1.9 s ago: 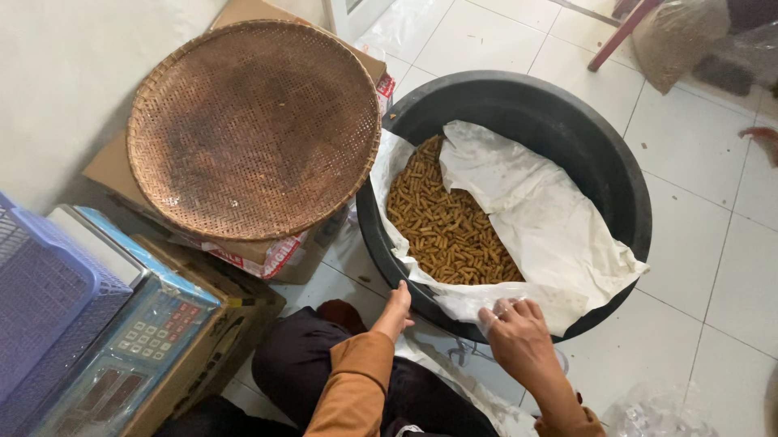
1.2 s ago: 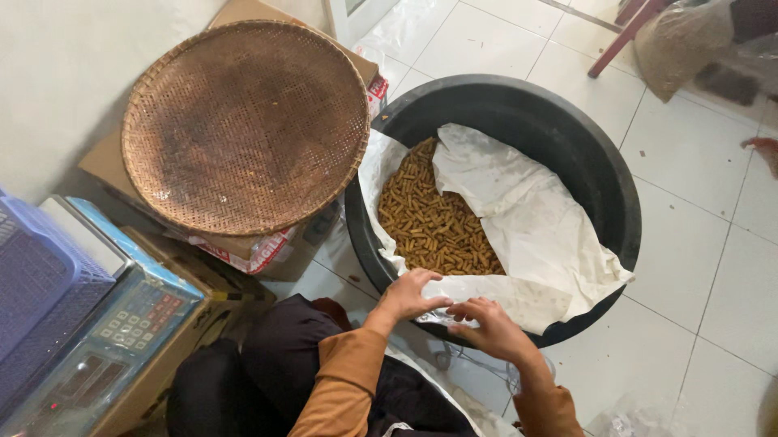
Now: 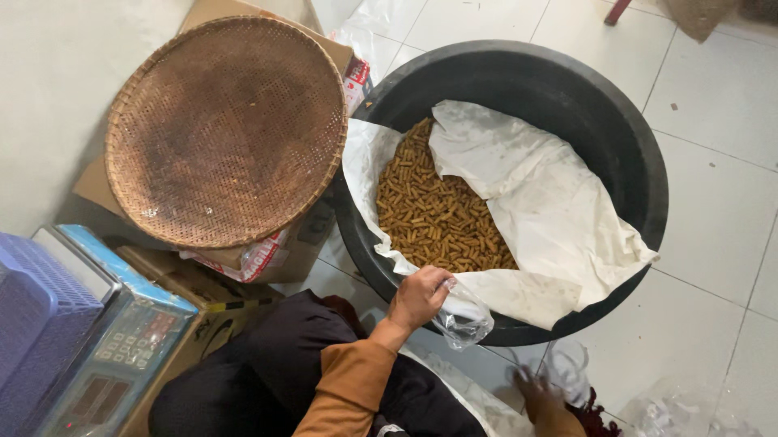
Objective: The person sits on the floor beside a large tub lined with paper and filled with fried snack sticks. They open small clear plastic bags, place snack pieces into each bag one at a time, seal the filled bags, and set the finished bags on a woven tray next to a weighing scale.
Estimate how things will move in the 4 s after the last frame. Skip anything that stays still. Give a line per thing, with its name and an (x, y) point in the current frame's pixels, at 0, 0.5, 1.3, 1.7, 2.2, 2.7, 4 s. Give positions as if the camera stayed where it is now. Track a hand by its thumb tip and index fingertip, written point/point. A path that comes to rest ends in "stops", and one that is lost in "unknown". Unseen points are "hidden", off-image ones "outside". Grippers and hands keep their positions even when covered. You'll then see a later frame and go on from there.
pack of clear plastic bags: (463, 319) (470, 324) (451, 320) (458, 314) (454, 310) (441, 314) (437, 334)
tangled clear plastic strips: (564, 370) (602, 435) hidden hidden hidden hidden hidden
left hand: (452, 282)/(451, 280) (465, 285)/(464, 280) (458, 287)/(455, 284) (459, 293)/(463, 288) (457, 288)/(457, 282) (447, 287)/(443, 282) (425, 246)/(426, 233)
right hand: (525, 387)/(508, 354) (551, 416)/(556, 403) (465, 321)/(459, 314) (450, 303)/(453, 295) (466, 302)/(465, 299) (454, 312)/(454, 310) (435, 235)/(434, 229)

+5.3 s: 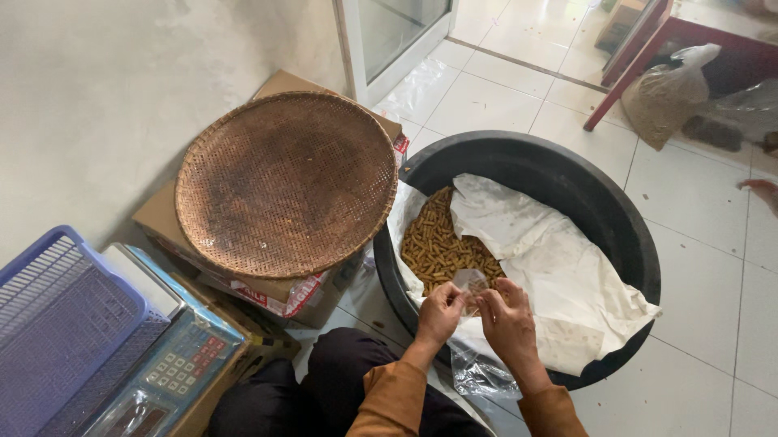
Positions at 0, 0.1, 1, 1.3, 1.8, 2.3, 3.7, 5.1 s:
small clear plastic bag: (469, 291) (469, 294) (471, 293) (469, 284) (449, 255) (450, 255) (476, 261) (484, 261)
white paper liner: (550, 255) (550, 255) (550, 255) (550, 255) (550, 255) (549, 266) (631, 229) (607, 231)
left hand: (467, 293)/(460, 297) (462, 289)/(455, 294) (464, 300)/(469, 293) (455, 288)/(458, 281) (442, 266)/(444, 252) (443, 268)/(445, 252) (467, 270)/(471, 256) (475, 270)/(477, 254)
right hand: (480, 302)/(484, 295) (475, 309)/(479, 300) (470, 322)/(472, 323) (461, 309)/(460, 310) (495, 238)/(490, 237) (473, 336)/(476, 323) (677, 239)/(696, 225) (517, 185)/(517, 160)

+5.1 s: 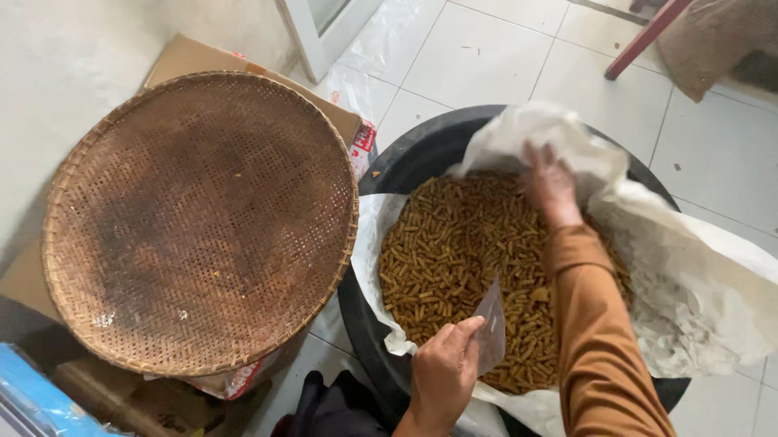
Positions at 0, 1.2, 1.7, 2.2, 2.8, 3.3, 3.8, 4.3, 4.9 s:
small clear plastic bag: (490, 328) (511, 344) (502, 347) (509, 344) (497, 321) (488, 313) (480, 300) (486, 316) (467, 311)
white paper liner: (644, 231) (614, 190) (606, 191) (622, 169) (596, 165) (599, 166) (613, 166) (633, 197) (633, 197)
left hand: (477, 340)/(479, 319) (480, 357)/(482, 349) (468, 362)/(471, 354) (474, 352)/(476, 347) (466, 327)/(469, 324) (458, 318)/(460, 314) (466, 303)/(467, 292) (479, 322)/(475, 316) (462, 319)/(461, 311)
right hand: (526, 171)/(527, 136) (500, 136)/(525, 131) (492, 124)/(505, 103) (566, 181)/(580, 147) (573, 158)/(607, 119) (616, 222)/(661, 199) (601, 243)/(640, 204) (494, 353)/(480, 327) (488, 357)/(495, 318)

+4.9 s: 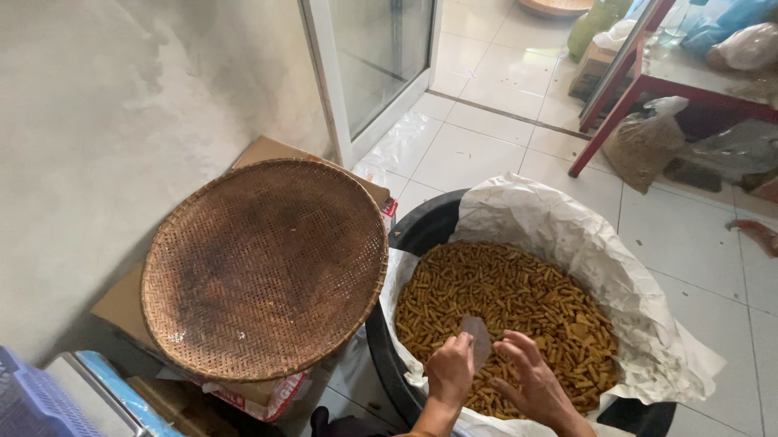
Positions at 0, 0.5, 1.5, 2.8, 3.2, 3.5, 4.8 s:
left hand: (471, 347)/(470, 342) (464, 345)/(463, 333) (467, 345)/(465, 340) (457, 345)/(454, 334) stops
right hand: (495, 380)/(498, 344) (499, 360)/(521, 343) (511, 353)/(511, 347) (499, 347)/(521, 329) (476, 406)/(496, 370) (480, 413)/(489, 376) (496, 342)/(483, 326)

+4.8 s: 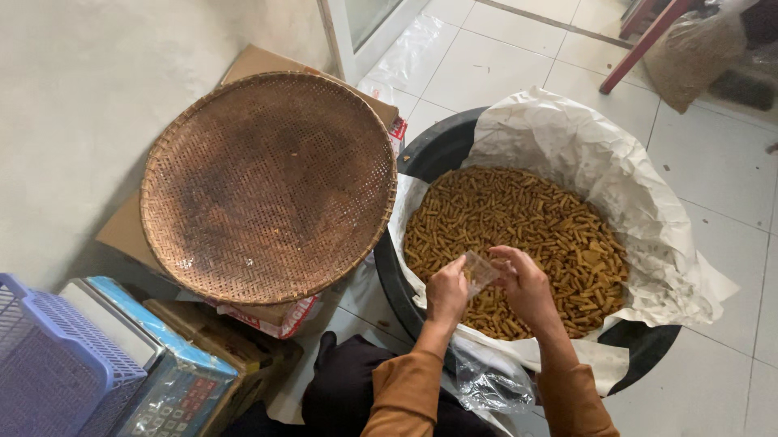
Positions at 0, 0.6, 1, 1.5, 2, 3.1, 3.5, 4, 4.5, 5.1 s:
small clear plastic bag: (479, 272) (453, 265) (468, 267) (466, 271) (466, 264) (472, 271) (468, 275) (463, 262) (329, 202) (293, 253)
few fried snack sticks: hidden hidden hidden hidden hidden (507, 268) (470, 261) (462, 258) (329, 198) (291, 253)
left hand: (462, 271)/(464, 254) (442, 257)/(437, 240) (455, 265)/(453, 246) (459, 270)/(460, 251) (454, 267)/(451, 246) (456, 271)/(457, 251) (457, 273)/(461, 249) (449, 255)/(444, 235) (317, 220)/(298, 197) (308, 270)/(279, 261)
right hand: (506, 267)/(493, 251) (484, 330)/(500, 300) (486, 322)/(490, 312) (477, 265)/(480, 257) (515, 258)/(531, 249) (507, 274)/(506, 266) (472, 268)/(473, 251) (525, 271)/(520, 267) (496, 301)/(494, 300) (484, 310)/(488, 303)

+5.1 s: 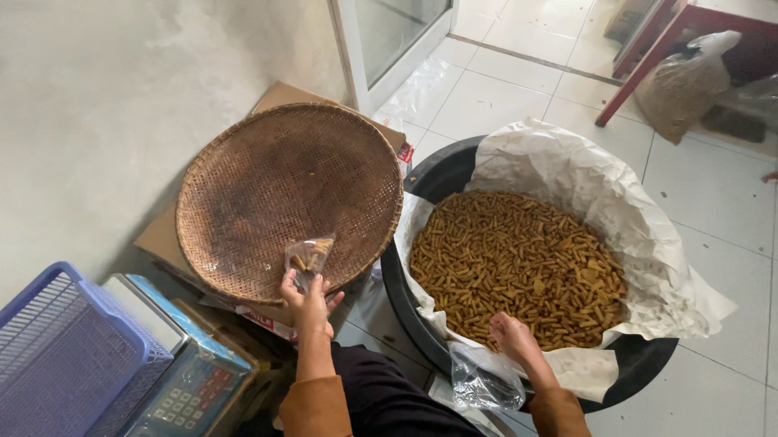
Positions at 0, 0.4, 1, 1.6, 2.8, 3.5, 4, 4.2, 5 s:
pack of clear plastic bags: (485, 379) (485, 379) (485, 366) (481, 358) (492, 371) (479, 374) stops
small clear plastic bag: hidden hidden hidden hidden hidden (482, 305) (472, 307) (480, 314) (488, 288)
left hand: (320, 278)/(294, 270) (383, 295)/(370, 281) (497, 370)/(497, 366) (486, 352)/(484, 349) (492, 360)/(490, 361) (470, 281)/(457, 292) (473, 287)/(465, 299) (486, 294)/(472, 304) (474, 297)/(467, 290)
right hand: (487, 325)/(491, 319) (490, 335)/(490, 327) (486, 332)/(489, 329) (503, 333)/(505, 331) (516, 328)/(517, 326) (528, 303)/(530, 294) (476, 309)/(475, 294) (486, 314)/(485, 305) (482, 322)/(482, 313)

